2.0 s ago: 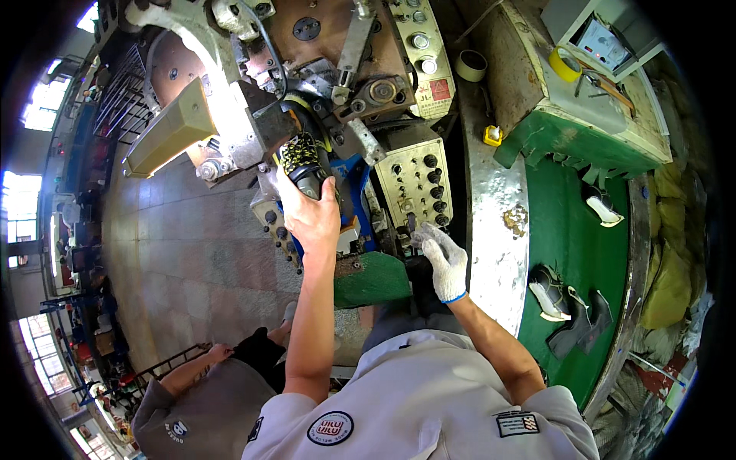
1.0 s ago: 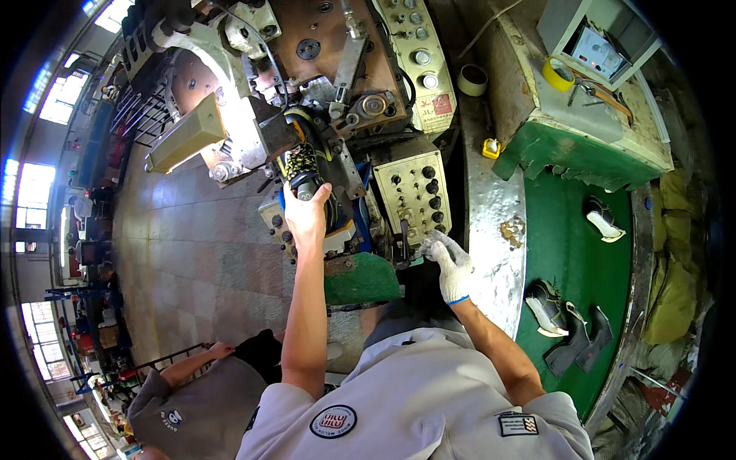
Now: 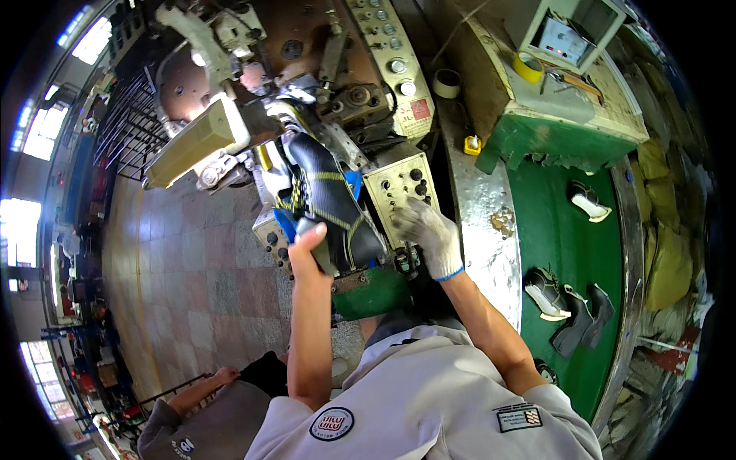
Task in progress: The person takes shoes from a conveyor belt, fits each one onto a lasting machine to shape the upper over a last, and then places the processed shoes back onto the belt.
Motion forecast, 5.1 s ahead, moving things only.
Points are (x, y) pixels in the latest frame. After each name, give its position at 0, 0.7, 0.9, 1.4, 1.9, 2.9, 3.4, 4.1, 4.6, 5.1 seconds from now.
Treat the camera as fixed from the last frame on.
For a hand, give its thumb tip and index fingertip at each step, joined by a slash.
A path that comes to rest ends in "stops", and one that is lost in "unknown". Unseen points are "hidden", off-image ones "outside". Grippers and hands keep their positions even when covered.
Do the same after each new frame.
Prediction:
black shoe with yellow laces: (328, 201) (484, 278) (509, 296) (526, 317) (527, 329) (537, 398) (537, 398) hidden hidden hidden
black shoe with yellow laces and orange toe trim: (546, 294) (546, 294) (546, 294) (546, 294) (546, 294) (542, 298) (519, 244) (327, 191) (301, 176) (302, 174)
left hand: (317, 226)/(324, 207) (513, 256)/(510, 244) (547, 273)/(546, 272) (569, 306)/(565, 305) (563, 323)/(558, 322) (515, 301)/(509, 301) (495, 209)/(490, 202) (300, 201)/(289, 193) (288, 195)/(306, 189) (288, 190)/(310, 184)
right hand: (428, 209)/(411, 201) (526, 273)/(517, 246) (551, 301)/(555, 270) (563, 325)/(570, 305) (561, 340)/(561, 328) (537, 285)/(526, 315) (525, 256)/(502, 244) (351, 183)/(344, 175) (321, 165)/(315, 163) (326, 162)/(322, 166)

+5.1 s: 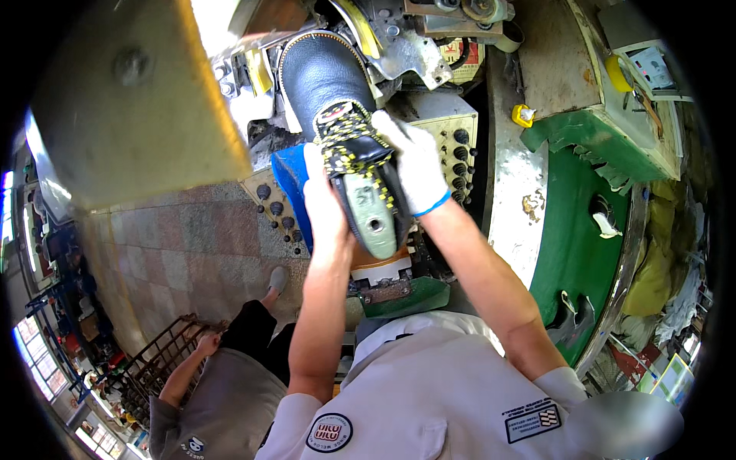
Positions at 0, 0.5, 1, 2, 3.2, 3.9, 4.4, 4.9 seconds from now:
black shoe with yellow laces and orange toe trim: (342, 138) (338, 137) (336, 140) (334, 137) (348, 150) (346, 154) (336, 146) (335, 141)
left hand: (308, 152)/(340, 142) (302, 149)/(340, 147) (295, 146)/(332, 147) (301, 148)/(331, 143) (368, 176)/(330, 158) (366, 176)/(329, 163) (369, 175)/(329, 154) (367, 172)/(336, 152)
right hand: (378, 119)/(363, 119) (372, 124)/(359, 123) (370, 120)/(351, 125) (371, 124)/(353, 144) (467, 244)/(459, 221) (484, 235)/(472, 218) (480, 234)/(467, 216) (486, 228)/(473, 212)

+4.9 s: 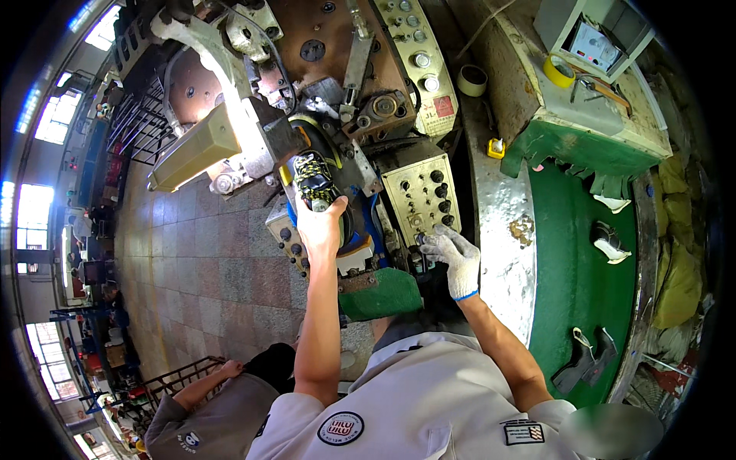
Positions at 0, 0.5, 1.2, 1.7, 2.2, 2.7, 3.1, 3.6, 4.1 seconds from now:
black shoe with yellow laces and orange toe trim: (314, 178) (388, 246) (492, 283) (510, 315) (522, 319) (530, 322) (536, 327) (539, 359) (529, 391)
left hand: (339, 200)/(320, 189) (342, 274)/(394, 243) (491, 263)/(496, 248) (546, 275)/(537, 282) (555, 288)/(547, 291) (562, 298)/(556, 300) (565, 312)/(561, 306) (548, 328)/(538, 327) (518, 311)/(510, 313)
right hand: (443, 236)/(436, 229) (450, 192)/(388, 185) (525, 285)/(517, 235) (544, 319)/(540, 272) (556, 303)/(549, 278) (562, 315)/(560, 288) (568, 324)/(564, 303) (570, 339)/(557, 343) (564, 363)/(584, 355)

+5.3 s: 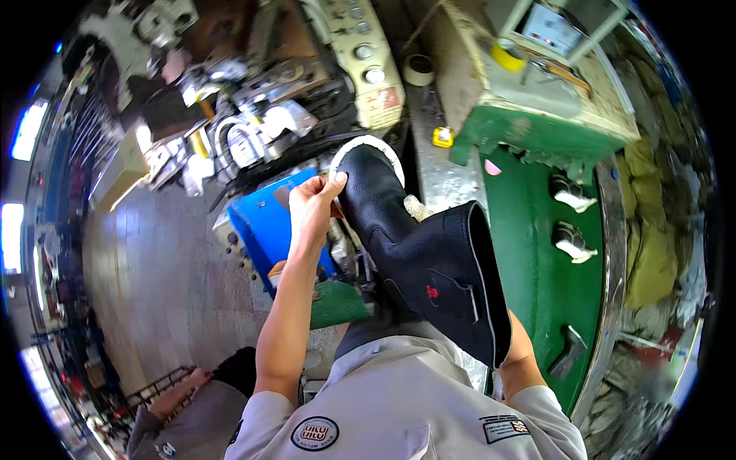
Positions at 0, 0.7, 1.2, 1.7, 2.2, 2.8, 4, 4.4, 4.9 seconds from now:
tall black boot: (416, 247) (280, 208) (243, 203) (229, 211) (228, 209) (245, 202) (248, 199) (253, 198) (266, 198)
left hand: (347, 171)/(345, 188) (245, 190)/(257, 188) unknown
right hand: (412, 212)/(396, 210) (277, 169)/(278, 174) (254, 155)/(258, 159) (255, 150)/(266, 124) (249, 135)/(258, 118) (270, 161)/(281, 143) (267, 159)/(279, 152) (266, 153)/(278, 140) (279, 176)/(273, 160)

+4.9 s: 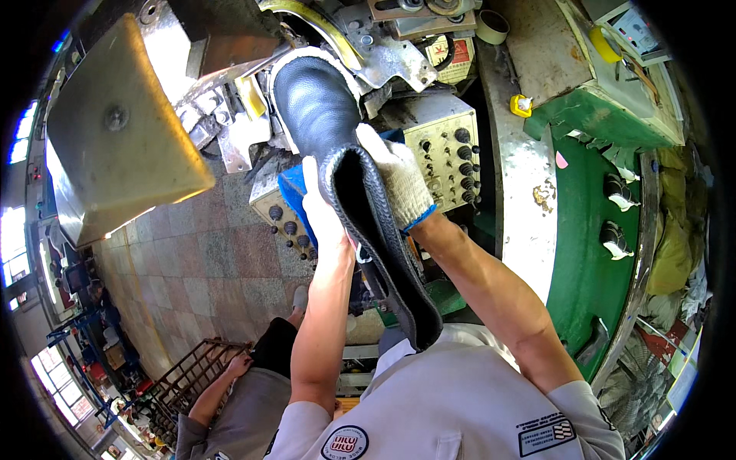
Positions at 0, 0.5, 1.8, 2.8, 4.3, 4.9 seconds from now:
tall black boot: (343, 184) (347, 180) (371, 191) (360, 214) (355, 229) (424, 211)
left hand: (306, 165)/(340, 158) (311, 168)/(336, 161) (319, 197)/(308, 176) (372, 242)/(363, 206) (353, 227)/(369, 224) (406, 291)/(442, 291)
right hand: (363, 154)/(353, 132) (363, 135)/(345, 151) (389, 162)/(382, 153) (472, 204)/(466, 184) (474, 217)/(468, 200) (468, 201)/(439, 179)

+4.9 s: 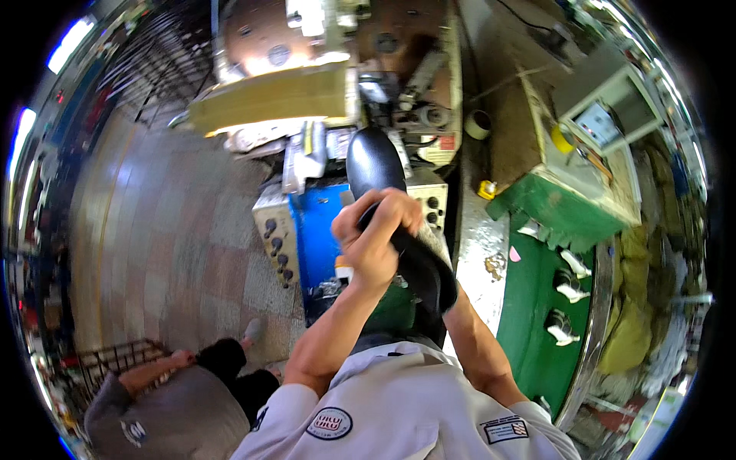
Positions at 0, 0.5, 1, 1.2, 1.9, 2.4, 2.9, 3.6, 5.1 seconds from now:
tall black boot: (393, 219) (492, 245) (522, 300) (536, 316) (532, 360) (498, 402) (485, 407) (485, 407) hidden
black shoe with yellow laces and pale toe trim: (561, 328) (561, 328) (561, 328) (561, 328) (561, 328) (561, 328) (561, 328) (548, 303) (342, 177)
left hand: (384, 200)/(400, 223) (471, 235)/(466, 206) (545, 272)/(544, 271) (557, 292)/(554, 291) (564, 350)/(559, 349) (539, 351)/(536, 344) (495, 326)/(489, 324) (508, 276)/(502, 271) (315, 180)/(337, 184)
right hand: (424, 227)/(407, 214) (489, 280)/(516, 258) (556, 316)/(552, 295) (573, 325)/(564, 298) (553, 370)/(554, 348) (531, 395)/(522, 396) (539, 348)/(533, 360) (548, 320)/(538, 300) (364, 173)/(355, 171)

